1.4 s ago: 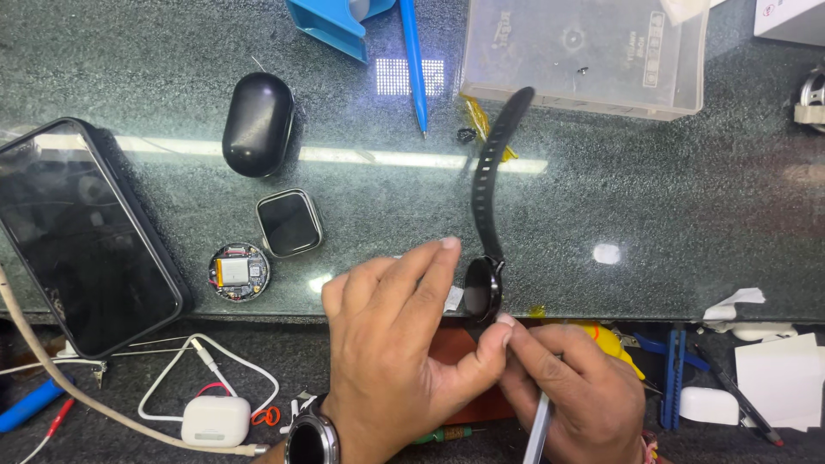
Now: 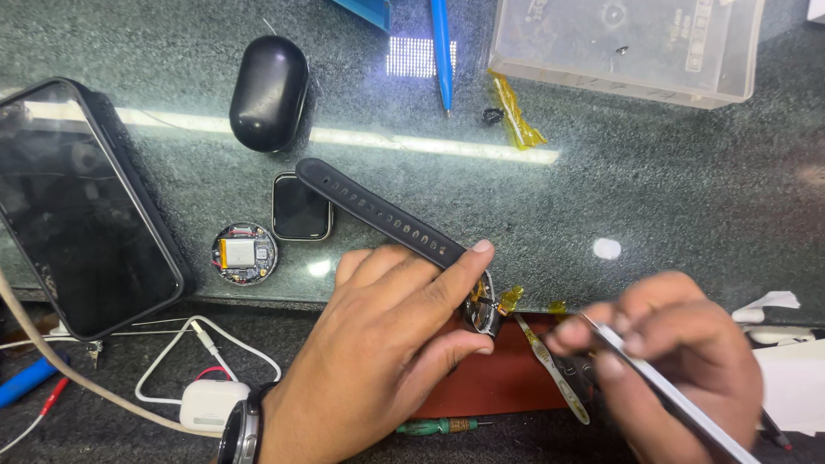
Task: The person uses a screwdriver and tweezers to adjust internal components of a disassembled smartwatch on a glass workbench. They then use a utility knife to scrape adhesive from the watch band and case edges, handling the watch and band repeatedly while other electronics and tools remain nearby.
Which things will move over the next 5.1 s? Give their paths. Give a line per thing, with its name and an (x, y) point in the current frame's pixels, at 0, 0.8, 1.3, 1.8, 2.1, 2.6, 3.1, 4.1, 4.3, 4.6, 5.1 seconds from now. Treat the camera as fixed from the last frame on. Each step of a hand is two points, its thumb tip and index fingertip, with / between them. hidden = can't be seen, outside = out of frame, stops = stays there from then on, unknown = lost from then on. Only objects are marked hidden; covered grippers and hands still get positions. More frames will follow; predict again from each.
round smartwatch with black strap: (441, 253) (445, 263) (456, 286) (455, 286) (452, 282) (452, 281) (449, 281) (446, 270) stops
silver utility knife: (673, 397) (647, 370) (610, 366) (608, 362) (606, 362) (604, 364) (607, 363) (632, 365) (632, 366) (622, 371) (606, 376)
left hand: (484, 355)/(487, 243) (487, 351)/(494, 260) (479, 344)/(502, 282) (476, 342)/(499, 281) (474, 340)/(496, 279) (476, 335)/(497, 276) (486, 351)/(494, 275) (509, 346)/(491, 253) (503, 351)/(489, 262) (505, 346)/(487, 260) (501, 351)/(491, 266)
right hand: (609, 362)/(633, 361) (531, 318)/(552, 308) (528, 339)/(547, 322) (526, 328)/(549, 320) (527, 336)/(546, 325) (525, 334)/(547, 322) (525, 328)/(549, 321) (535, 312)/(563, 308) (531, 322)/(560, 309) (529, 322)/(559, 307) (533, 334)/(556, 307)

